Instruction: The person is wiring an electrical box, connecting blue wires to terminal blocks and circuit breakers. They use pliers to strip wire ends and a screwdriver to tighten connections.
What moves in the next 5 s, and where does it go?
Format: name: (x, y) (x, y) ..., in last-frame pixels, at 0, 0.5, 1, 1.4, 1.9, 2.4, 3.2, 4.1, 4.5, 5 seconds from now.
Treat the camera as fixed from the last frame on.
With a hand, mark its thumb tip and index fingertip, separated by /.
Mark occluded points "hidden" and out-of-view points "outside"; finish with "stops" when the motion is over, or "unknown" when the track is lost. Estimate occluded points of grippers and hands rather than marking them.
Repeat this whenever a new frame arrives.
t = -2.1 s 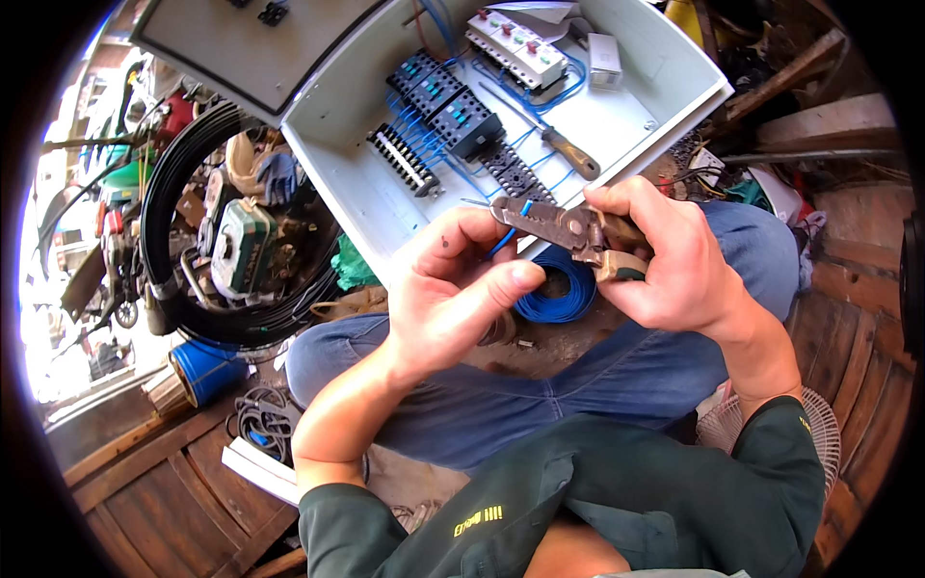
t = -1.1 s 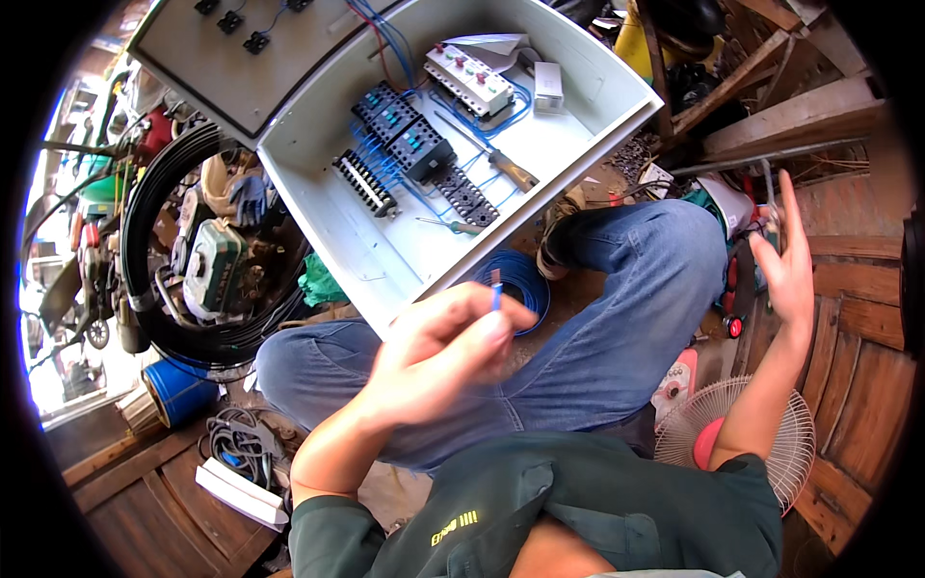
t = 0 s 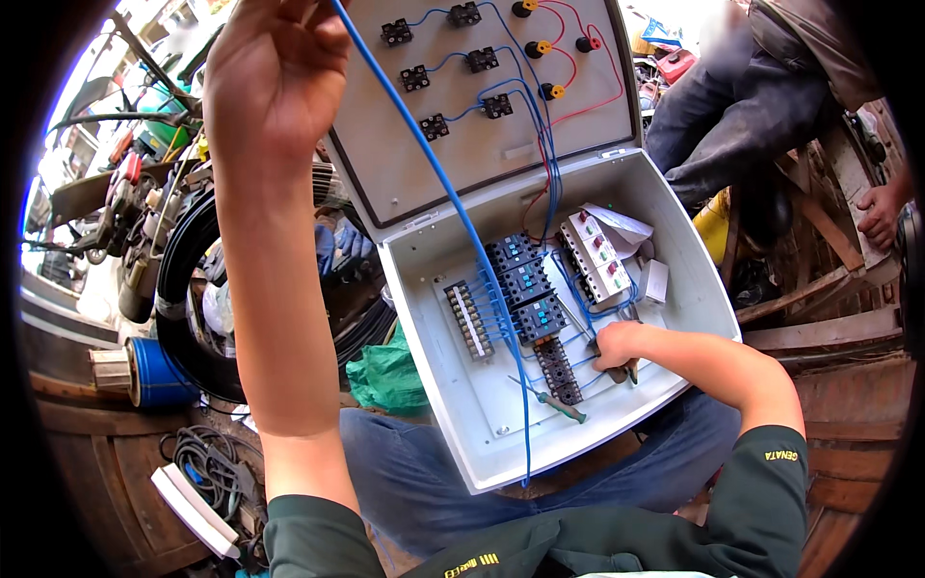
wire stripper pliers: (630, 367) (632, 330) stops
large screwdriver with dark and yellow handle: (604, 357) (648, 297) (642, 303) (642, 302) (675, 86) (517, 31) (455, 56) (445, 59) (399, 73) (426, 65)
long blue wire: (465, 220) (486, 238) (489, 231) (491, 217) (503, 248) (503, 254) (507, 257) stops
left hand: outside (465, 74)/(458, 68) (460, 73)/(456, 71) (447, 34)/(443, 25) (454, 53)/(450, 46) (458, 61)/(454, 52) (454, 62)/(457, 60) stops
right hand: (600, 370)/(621, 367) (658, 327)/(675, 326) (654, 333)/(674, 329) (654, 331)/(672, 327) (768, 130)/(760, 104) outside (543, 36)/outside (553, 31)/outside (519, 15)/outside (525, 22)/outside

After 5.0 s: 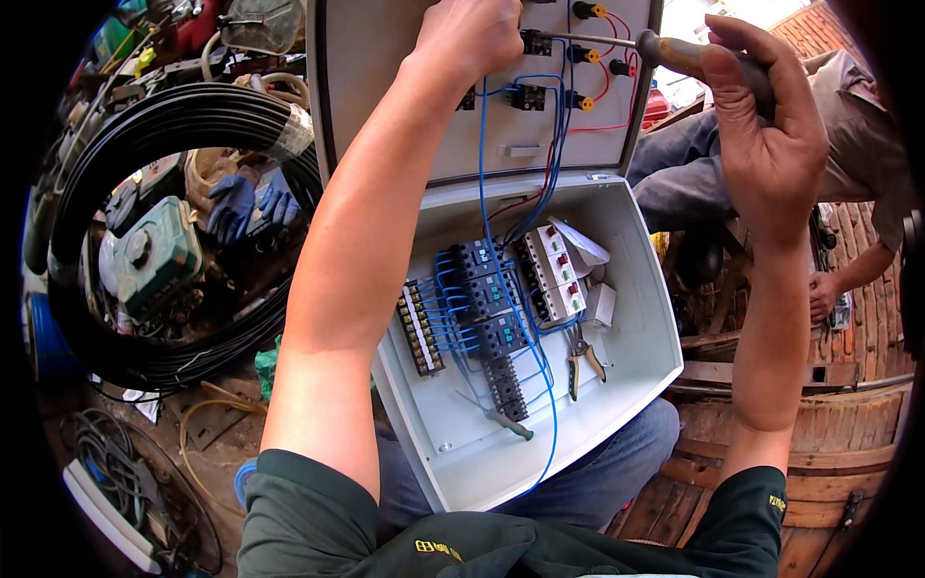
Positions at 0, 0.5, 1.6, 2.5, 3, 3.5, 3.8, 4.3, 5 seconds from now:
large screwdriver with dark and yellow handle: (649, 48) (655, 41) (696, 78) (694, 63) (715, 65) (709, 62) (682, 56) (698, 57) (648, 51)
long blue wire: (493, 257) (486, 261) (478, 255) (482, 250) (480, 249) (484, 250) (466, 253) (502, 255) (474, 257)
right hand: (713, 67)/(712, 29) (718, 70)/(724, 18) (722, 99)/(736, 55) (706, 69)/(723, 35) (730, 71)/(738, 22) (738, 44)/(734, 40) (692, 67)/(703, 42) (715, 97)/(711, 56) (705, 88)/(695, 63)

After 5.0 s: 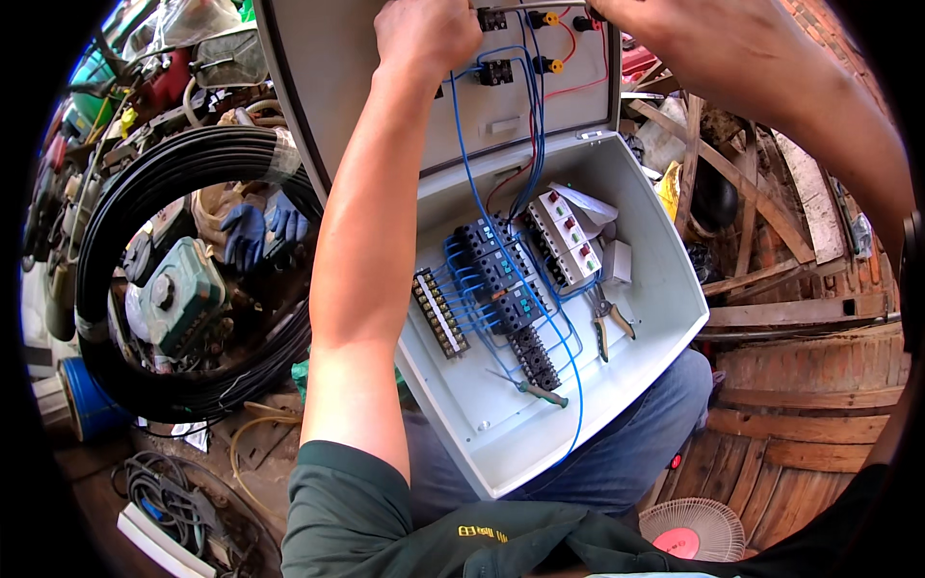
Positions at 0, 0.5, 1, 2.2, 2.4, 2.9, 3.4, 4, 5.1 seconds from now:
large screwdriver with dark and yellow handle: (596, 7) (624, 250) (616, 336) (605, 330) stops
long blue wire: (494, 234) (519, 259) (508, 229) (616, 195) (622, 197) (603, 194) (612, 196) (578, 203) (564, 237)
left hand: (485, 10)/(468, 18) (475, 11)/(461, 9) (452, 44)/(485, 7) outside (482, 3)/outside (482, 3)/outside (480, 4)/outside (518, 1)/(515, 3) (513, 0)/(511, 1)
right hand: (675, 31)/(660, 8) (714, 233)/(720, 220) (609, 323)/(621, 327) outside/(549, 3) outside/(555, 8) (529, 2)/outside (545, 0)/outside (542, 11)/(546, 15) (526, 98)/(528, 92)

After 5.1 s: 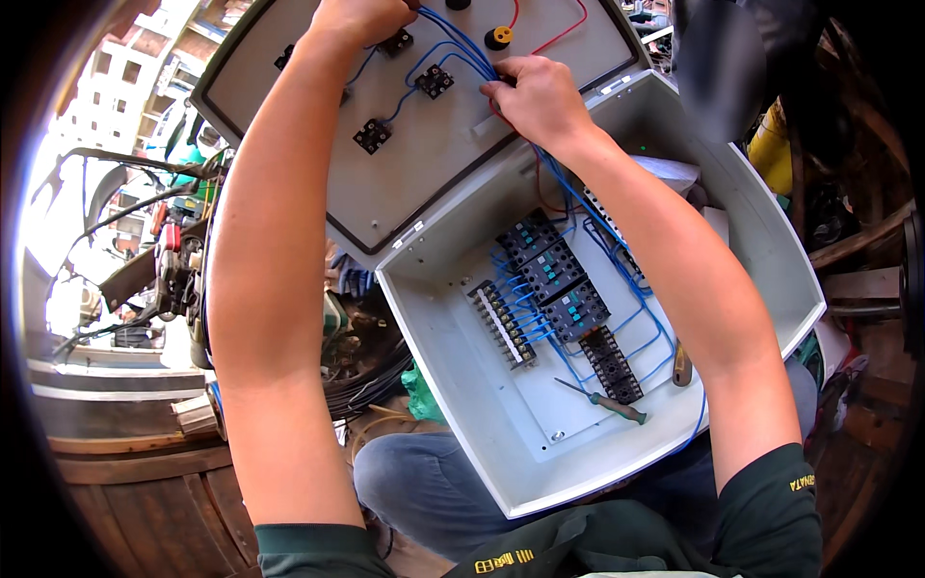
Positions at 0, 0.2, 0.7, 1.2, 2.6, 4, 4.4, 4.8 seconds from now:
long blue wire: (596, 224) (584, 221) (564, 203) (552, 194) (565, 210) (594, 235) stops
left hand: (400, 13)/(409, 11) (392, 16)/(394, 15) (402, 9)/(395, 6) (401, 6)/(393, 4) (403, 13)/(419, 2) (446, 70)/(466, 66) (465, 83)/(479, 81) (465, 88)/(477, 85)
right hand: (484, 90)/(492, 80) (464, 41)/(464, 38) (439, 11)/(433, 15) (435, 15)/(425, 16) (445, 27)/(446, 20) (504, 111)/(500, 106) (504, 108)/(498, 105) (506, 102)/(500, 103)

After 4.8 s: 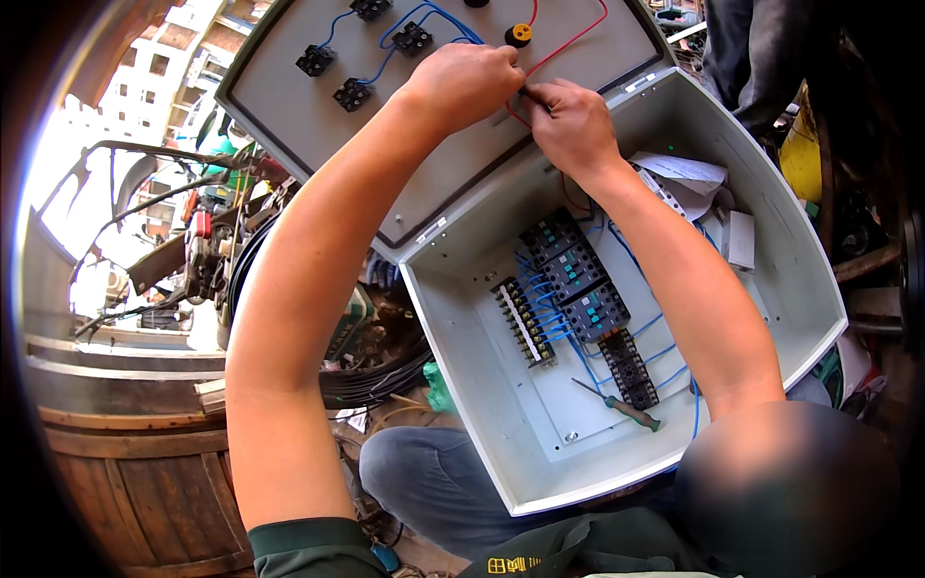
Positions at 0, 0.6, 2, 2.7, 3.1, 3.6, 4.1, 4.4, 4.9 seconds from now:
long blue wire: (616, 234) (624, 238) (657, 283) (668, 294) (672, 308) (666, 313) (649, 318) (598, 323) (596, 324)
left hand: (490, 85)/(501, 82) (492, 81)/(499, 80) (523, 80)/(532, 68) (565, 175)/(562, 169) (563, 174)/(555, 174) (566, 171)/(576, 157) (640, 297)/(635, 263) (617, 247)/(608, 237) (610, 262)/(601, 254)
right hand: (531, 99)/(526, 100) (527, 102)/(522, 93) (572, 184)/(580, 177) (581, 198)/(582, 192) (581, 185)/(593, 179) (573, 189)/(577, 180) (581, 192)/(579, 185) (578, 189)/(572, 183) (576, 193)/(563, 187)

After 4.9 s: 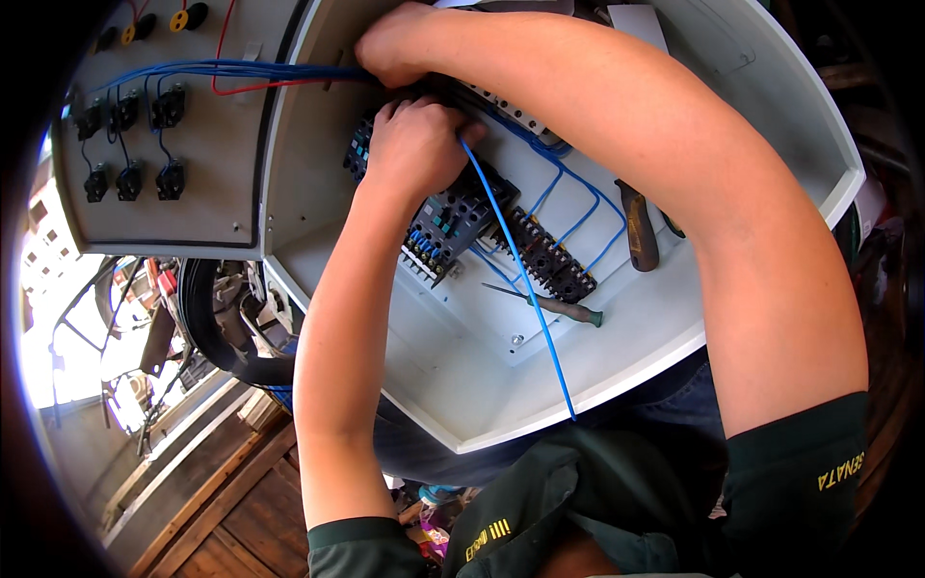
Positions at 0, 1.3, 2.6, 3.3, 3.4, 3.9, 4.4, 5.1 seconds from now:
long blue wire: (494, 207) (449, 168) (420, 151) (420, 158) (419, 159) (436, 160) stops
left hand: (476, 131)/(466, 124) (431, 170)/(438, 155) (402, 161)/(400, 155) (407, 160)/(397, 156) (405, 161)/(395, 156) (425, 165)/(419, 160) stops

